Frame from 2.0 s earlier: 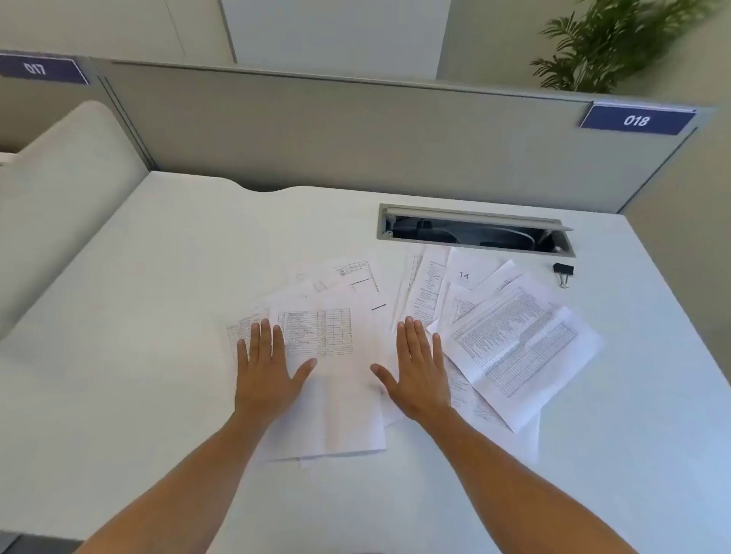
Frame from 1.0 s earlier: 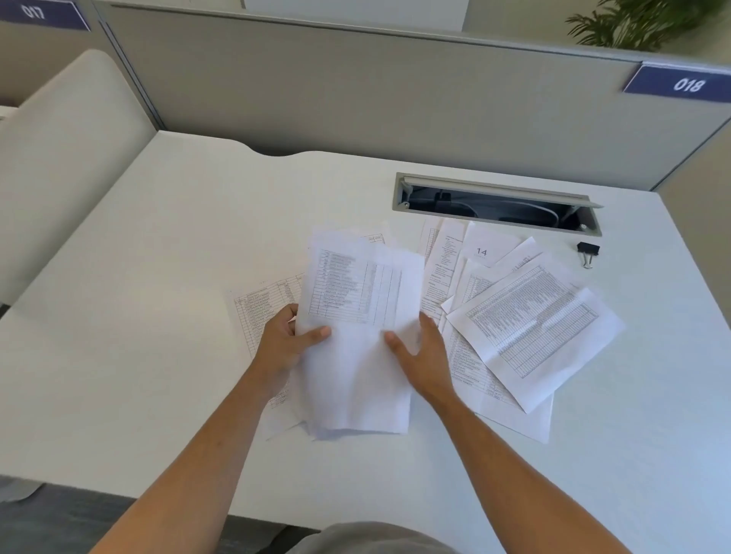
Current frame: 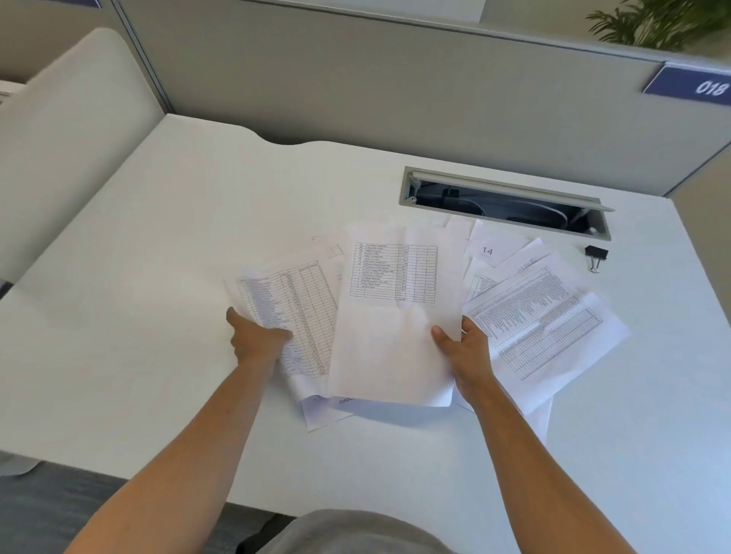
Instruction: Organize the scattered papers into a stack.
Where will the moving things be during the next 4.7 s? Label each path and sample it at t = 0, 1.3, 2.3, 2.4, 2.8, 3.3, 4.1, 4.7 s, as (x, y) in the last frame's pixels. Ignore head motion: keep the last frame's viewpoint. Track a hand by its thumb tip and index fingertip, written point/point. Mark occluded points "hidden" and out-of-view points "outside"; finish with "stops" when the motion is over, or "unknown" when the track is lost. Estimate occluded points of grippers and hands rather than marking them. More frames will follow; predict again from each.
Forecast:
sheet with full-page table: (297, 323) (416, 336) (449, 363) (449, 363) (451, 361) (457, 421) hidden hidden
sheet with four eye photos: hidden hidden (363, 334) (362, 334) (358, 308) (417, 295) (426, 347) (442, 311)
left hand: (290, 334)/(237, 313) (388, 321)/(368, 305) (368, 333)/(328, 307) (365, 333)/(330, 308) (349, 297)/(350, 280) (389, 300)/(392, 274) (403, 331)/(396, 298) (412, 310)/(393, 269)
right hand: (431, 331)/(438, 319) (454, 354)/(452, 329) (479, 368)/(484, 354) (479, 367)/(485, 354) (479, 367)/(482, 348) (466, 366)/(471, 339) (511, 332)/(472, 328) (471, 333)/(481, 313)

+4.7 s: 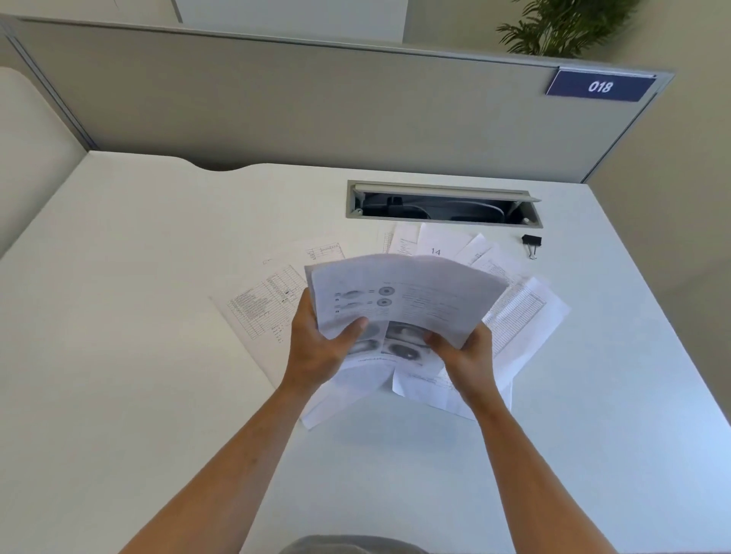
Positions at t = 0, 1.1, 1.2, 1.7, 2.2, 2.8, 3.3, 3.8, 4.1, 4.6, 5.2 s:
sheet with four eye photos: (394, 316) (426, 351) (424, 352) (420, 359) (419, 362) (414, 366) hidden hidden hidden hidden hidden
sheet with small table and handwriting: (271, 312) (304, 322) (305, 322) (311, 325) (319, 324) (312, 294) (391, 295) (394, 365) (396, 353) (409, 258) (416, 290)
left hand: (364, 320)/(340, 283) (303, 339)/(239, 319) (302, 339)/(242, 314) (294, 343)/(259, 340) (305, 333)/(271, 314) (295, 276)/(291, 243) (346, 304)/(351, 275) (363, 367)/(357, 337) (362, 350)/(354, 318) (361, 275)/(342, 243) (363, 291)/(347, 268)
right hand: (424, 334)/(431, 313) (454, 350)/(459, 335) (453, 353)/(456, 338) (448, 359)/(451, 343) (448, 362)/(450, 345) (441, 361)/(446, 339) (431, 354)/(424, 333) (451, 330)/(424, 337) (424, 350)/(426, 321) (451, 288)/(454, 269) (437, 306)/(443, 285)

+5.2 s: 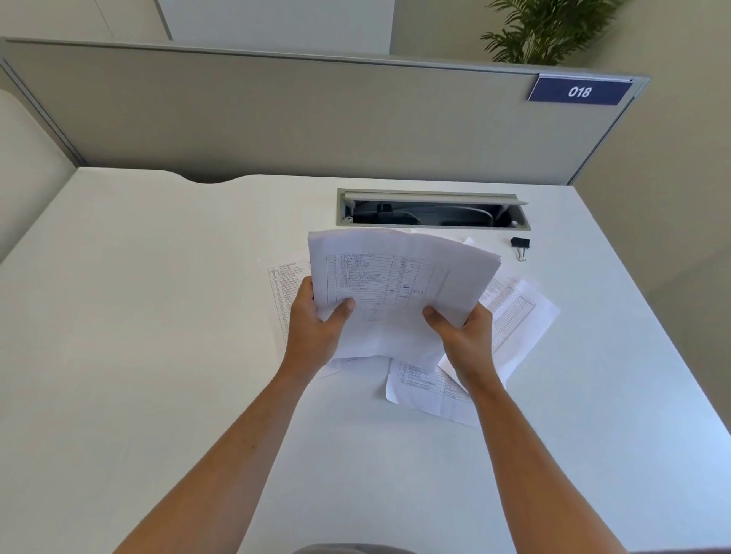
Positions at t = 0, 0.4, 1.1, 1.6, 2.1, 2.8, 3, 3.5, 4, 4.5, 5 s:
sheet with small table and handwriting: (395, 297) (397, 298) (431, 338) (415, 363) (406, 413) hidden hidden hidden hidden hidden hidden
sheet with long table and handwritten note: (286, 288) (286, 288) (316, 308) (303, 306) (352, 290) (366, 361) (369, 361) (358, 298) (350, 300) (332, 319) (329, 318)
creased sheets with tables: (514, 318) (514, 318) (514, 318) (514, 318) (514, 318) (514, 318) (514, 318) (514, 318) (514, 318) (474, 304) (472, 305)
left hand: (352, 299)/(335, 276) (321, 292)/(329, 297) (315, 342)/(269, 316) (288, 332)/(274, 316) (318, 325)/(316, 288) (326, 317)/(327, 320) (344, 340)/(346, 320) (329, 313)/(311, 283) (325, 316)/(321, 307) (311, 326)/(305, 316) (309, 325)/(303, 315)
right hand: (426, 311)/(431, 291) (426, 315)/(430, 306) (457, 345)/(462, 331) (444, 363)/(446, 350) (416, 364)/(422, 346) (413, 360)/(407, 343) (435, 321)/(407, 330) (400, 321)/(404, 301) (432, 339)/(443, 307) (465, 329)/(531, 331) (485, 345)/(519, 343)

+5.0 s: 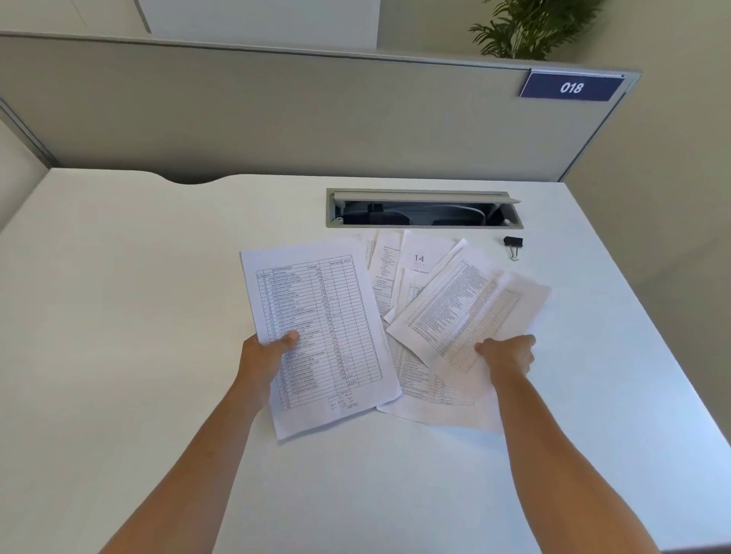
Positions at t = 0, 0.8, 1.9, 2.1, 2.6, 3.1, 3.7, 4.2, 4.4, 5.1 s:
sheet with long table and handwritten note: (321, 335) (329, 349) hidden hidden hidden hidden hidden hidden hidden hidden
creased sheets with tables: (471, 318) (476, 263) (344, 369) (341, 371) (340, 372) (335, 373) (337, 386) hidden hidden hidden
sheets with two round photos: hidden hidden (462, 308) (462, 308) (463, 304) (468, 302) (431, 266) (359, 348) (359, 366) (344, 376)
left hand: (300, 333)/(293, 323) (306, 349)/(301, 326) (322, 355)/(309, 340) (319, 364)/(303, 343) (313, 365)/(298, 340) (311, 366)/(295, 340) (310, 367)/(300, 344) (302, 345)/(308, 348) (271, 323)/(303, 336) (312, 365)/(299, 335)
right hand: (481, 349)/(514, 346) (509, 264)/(517, 239) (395, 349)/(398, 355) (390, 351)/(402, 343) (435, 343)/(500, 337) (465, 339)/(484, 338) (454, 266)/(455, 241) (389, 389)/(399, 360) (384, 404)/(393, 369) (405, 340)/(458, 328)

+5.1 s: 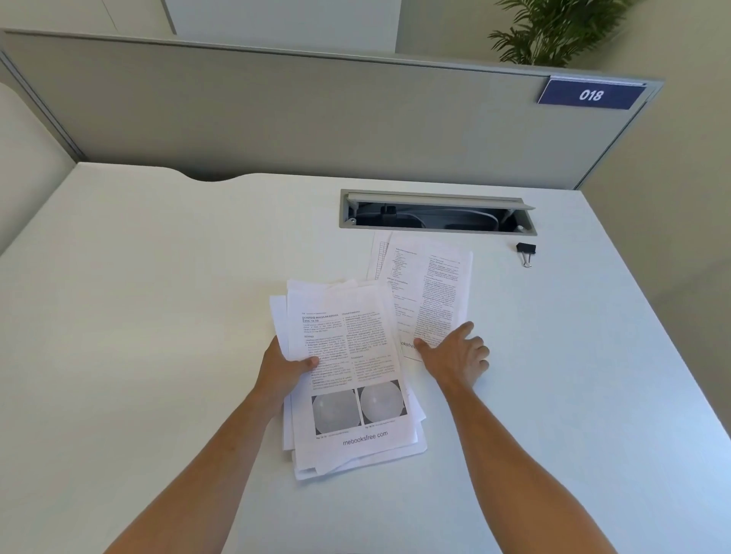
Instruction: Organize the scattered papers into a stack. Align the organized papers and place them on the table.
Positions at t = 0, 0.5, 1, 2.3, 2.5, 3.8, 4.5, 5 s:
two-column text pages: (425, 295) (426, 291) (459, 242) (379, 300) (392, 255) (388, 294) (388, 294) (391, 286)
left hand: (320, 362)/(309, 332) (321, 361)/(310, 332) (321, 362)/(307, 335) (342, 309)/(337, 277) (346, 279)/(335, 251) (345, 278)/(326, 251) (353, 293)/(329, 263) (351, 279)/(348, 271)
right hand: (414, 342)/(467, 332) (427, 335)/(447, 327) (494, 294)/(503, 294) (419, 310)/(428, 288) (438, 283)/(451, 259) (428, 298)/(449, 260) (423, 311)/(443, 277) (424, 312)/(456, 281)

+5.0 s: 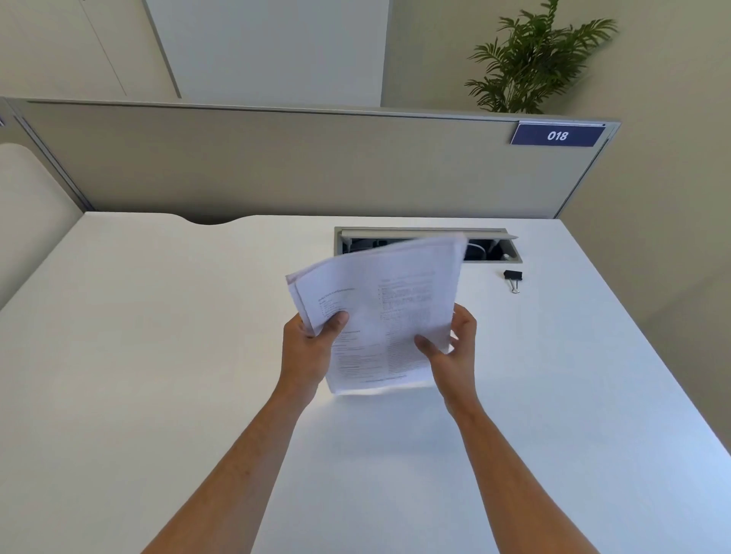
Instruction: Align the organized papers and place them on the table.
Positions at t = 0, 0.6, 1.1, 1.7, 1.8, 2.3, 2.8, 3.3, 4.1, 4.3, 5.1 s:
two-column text pages: (383, 316) (368, 314) (377, 333) (382, 347) (383, 341) (382, 355) (381, 351) (382, 350) (376, 332) (368, 330) (351, 324)
left hand: (346, 311)/(343, 304) (328, 336)/(317, 307) (314, 334)/(307, 312) (321, 341)/(302, 324) (319, 336)/(300, 322) (320, 353)/(292, 320) (320, 373)/(302, 345) (315, 382)/(307, 364) (303, 354)/(294, 337) (304, 346)/(299, 330) (318, 317)/(315, 306)
right hand: (416, 340)/(446, 309) (434, 355)/(440, 335) (448, 341)/(454, 324) (440, 353)/(449, 336) (446, 350)/(453, 332) (442, 363)/(449, 343) (439, 373)/(443, 354) (442, 383)/(439, 372) (432, 400)/(429, 363) (420, 403)/(421, 363) (385, 417)/(421, 376)

